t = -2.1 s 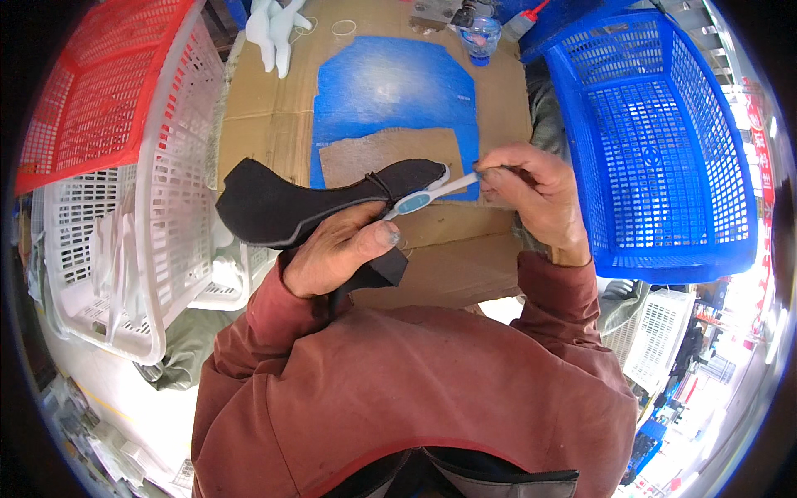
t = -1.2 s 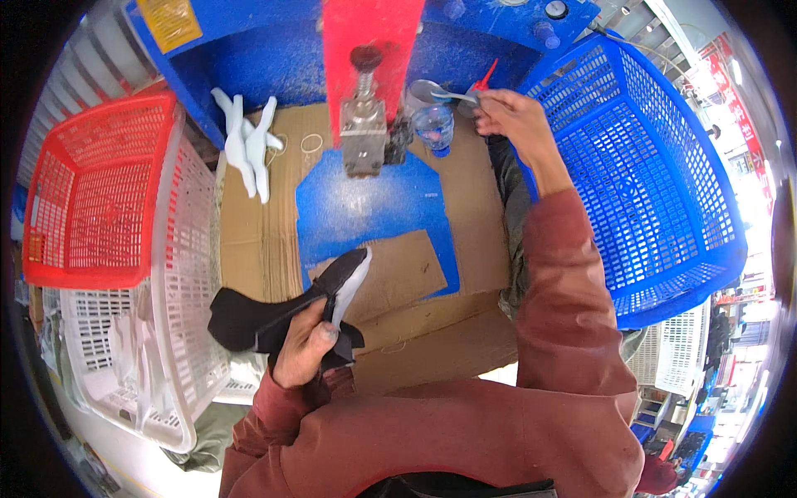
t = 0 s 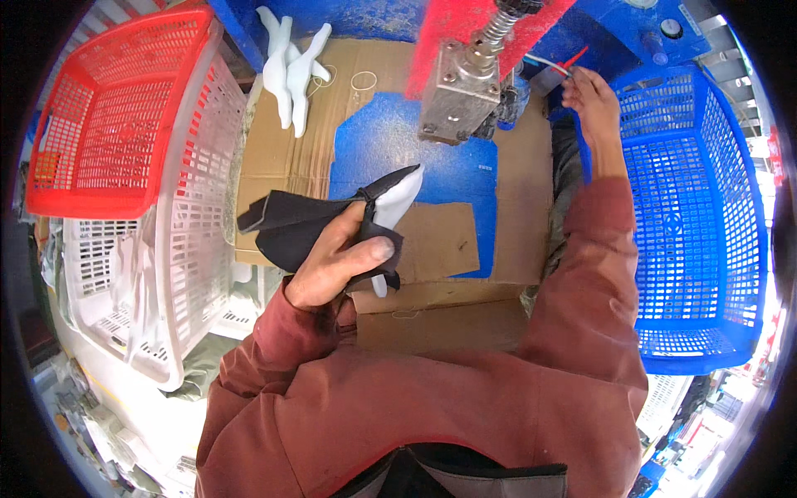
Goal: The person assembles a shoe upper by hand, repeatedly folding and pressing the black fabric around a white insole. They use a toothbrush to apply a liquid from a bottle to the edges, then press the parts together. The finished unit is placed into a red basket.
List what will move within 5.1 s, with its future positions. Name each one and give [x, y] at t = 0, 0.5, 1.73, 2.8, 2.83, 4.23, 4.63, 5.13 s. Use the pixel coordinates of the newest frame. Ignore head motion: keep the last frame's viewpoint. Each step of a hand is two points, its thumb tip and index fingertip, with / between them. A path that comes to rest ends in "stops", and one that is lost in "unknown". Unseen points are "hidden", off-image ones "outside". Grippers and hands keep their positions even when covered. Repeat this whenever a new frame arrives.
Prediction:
black shoe upper with white insole: [334, 220] [357, 245] [355, 264] [341, 251] [340, 247] [348, 316] [353, 307] [342, 303]
white and blue toothbrush: [550, 65] [502, 199] [473, 226] [536, 61] [532, 60] hidden hidden hidden
left hand: [388, 244]/[397, 204] [436, 281]/[426, 247] [438, 310]/[422, 273] [392, 294]/[399, 246] [390, 293]/[397, 246] [425, 344]/[406, 271] [421, 333]/[407, 283] [406, 333]/[404, 284]
right hand: [577, 71]/[569, 69] [550, 196]/[538, 185] [523, 222]/[513, 211] [557, 62]/[549, 63] [550, 59]/[544, 61] [408, 284]/[406, 278] [410, 275]/[409, 275] [413, 275]/[410, 275]

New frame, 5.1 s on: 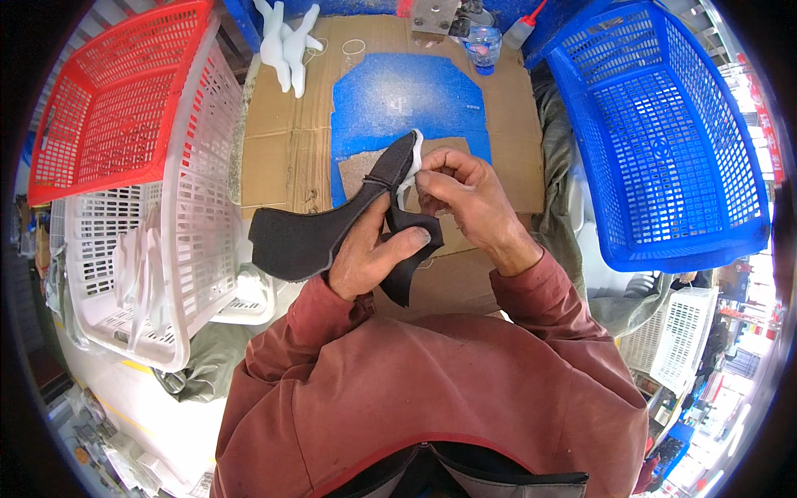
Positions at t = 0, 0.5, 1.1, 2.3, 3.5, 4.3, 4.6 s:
left hand: [422, 232]/[413, 196] [420, 234]/[408, 185] [438, 244]/[414, 178] [437, 244]/[417, 192] [406, 209]/[414, 197] [399, 197]/[414, 190] [392, 195]/[409, 190]
right hand: [421, 177]/[418, 179] [424, 181]/[420, 180] [427, 169]/[426, 173] [420, 192]/[419, 197] [422, 191]/[422, 198] [422, 194]/[423, 200] [419, 198]/[422, 205]

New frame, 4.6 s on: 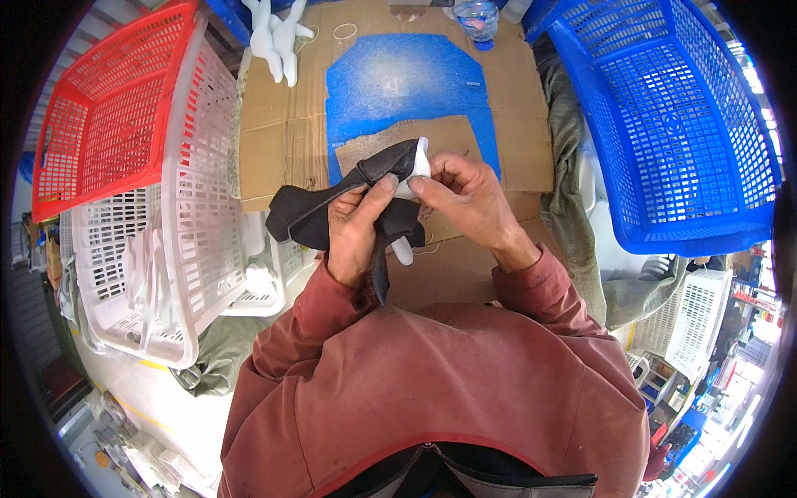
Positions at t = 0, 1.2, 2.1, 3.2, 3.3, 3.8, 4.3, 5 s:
black shoe upper with white insole: [349, 193] [313, 145] [309, 124] [319, 155] [319, 161] [326, 181] stops
white and blue toothbrush: hidden hidden outside [543, 45] [534, 78] [434, 142] [442, 138] [441, 134]
left hand: [387, 180]/[405, 175] [375, 158]/[365, 125] [360, 132]/[355, 113] [392, 170]/[385, 123] [399, 177]/[389, 120] [406, 208]/[393, 126] [403, 209]/[396, 128] [394, 200]/[394, 140]
right hand: [416, 182]/[420, 189] outside outside [569, 53]/[563, 46] [564, 80]/[556, 69] [481, 125]/[470, 113] [485, 122]/[477, 113] [486, 120]/[480, 109]

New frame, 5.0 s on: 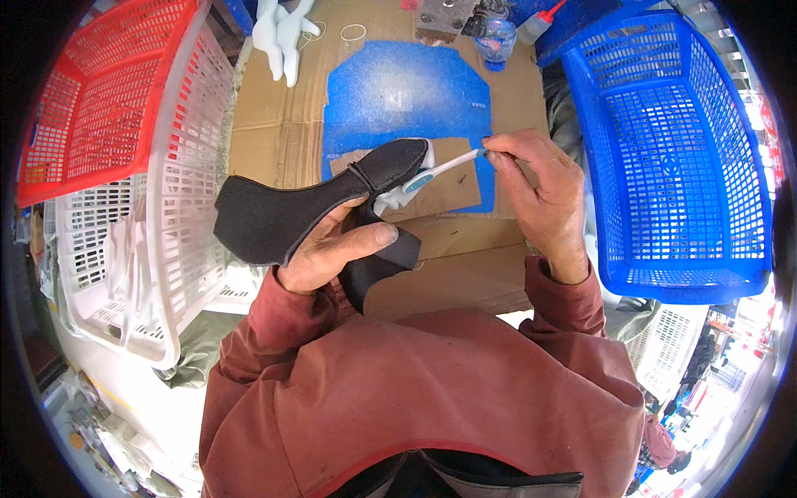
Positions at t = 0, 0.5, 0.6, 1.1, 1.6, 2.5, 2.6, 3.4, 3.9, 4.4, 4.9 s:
black shoe upper with white insole: [326, 202] [328, 202] [327, 201] [332, 203] [334, 206] [326, 208] [327, 207] [323, 205] [323, 200] [314, 178] [321, 196]
white and blue toothbrush: [447, 166] [432, 182] [440, 177] [446, 174] [433, 182] [464, 164] [465, 161] [465, 163] [546, 68] [494, 4] hidden
left hand: [393, 235]/[397, 166] [396, 235]/[404, 184] [396, 234]/[402, 186] [401, 237]/[408, 190] [409, 240]/[411, 183] [399, 237]/[397, 182] [400, 237]/[394, 176] [397, 232]/[388, 171] [390, 225]/[383, 177] [363, 207]/[360, 170] [384, 225]/[387, 172]
right hand: [496, 157]/[492, 146] [482, 178]/[480, 164] [490, 172]/[487, 159] [496, 167]/[492, 155] [485, 176]/[480, 164] [519, 169]/[515, 158] [523, 169]/[520, 158] [522, 176]/[520, 163] [581, 91]/[578, 81] outside [505, 93]/[488, 74]

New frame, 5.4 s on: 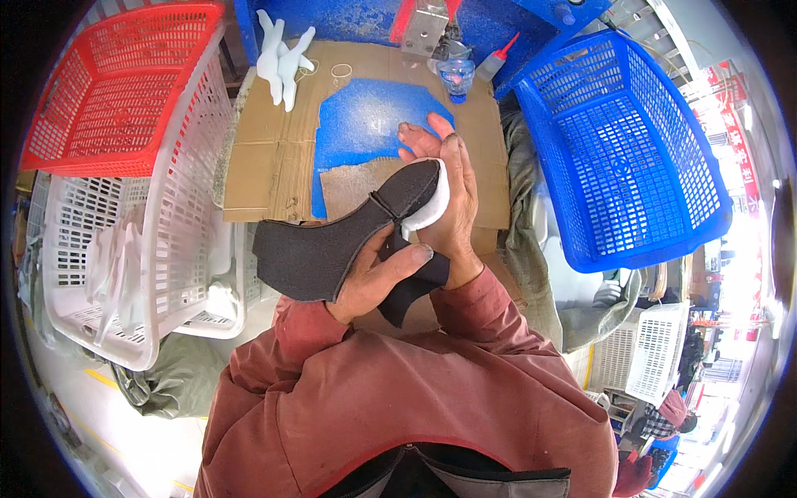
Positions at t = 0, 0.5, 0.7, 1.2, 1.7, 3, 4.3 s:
black shoe upper with white insole: [356, 232] [359, 242] [366, 244] [372, 248] [368, 249] [370, 238] [376, 235]
left hand: [423, 248]/[420, 214] [424, 254]/[418, 214] [425, 256]/[411, 199] [438, 267]/[404, 205] [434, 259]/[404, 208] [329, 208]/[377, 206] [374, 218]/[379, 209]
right hand: [459, 140]/[431, 120] [459, 141]/[422, 127] [455, 140]/[419, 127] [446, 137]/[416, 127] [430, 142]/[424, 124] [410, 191]/[409, 176] [412, 192]/[406, 186]

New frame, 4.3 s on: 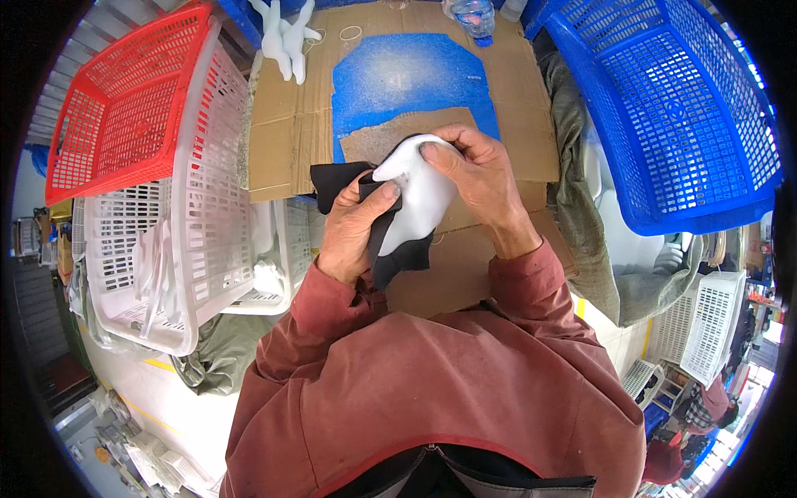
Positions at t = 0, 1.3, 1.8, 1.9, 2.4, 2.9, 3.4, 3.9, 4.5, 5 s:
left hand: [390, 184]/[396, 174] [362, 196]/[383, 176] [360, 200]/[376, 178] [353, 197]/[370, 177] [361, 190]/[364, 142] [380, 184]/[371, 143] [381, 182]/[373, 145] [387, 190]/[377, 148] [370, 196]/[363, 149] [374, 172]/[366, 144]
right hand: [428, 152]/[423, 146] [445, 146]/[436, 139] [447, 136]/[438, 125] [444, 139]/[436, 127] [430, 152]/[426, 141] [427, 152]/[423, 143] [433, 146]/[430, 138] [434, 145]/[431, 139] [437, 147]/[438, 137] [437, 131]/[436, 120]

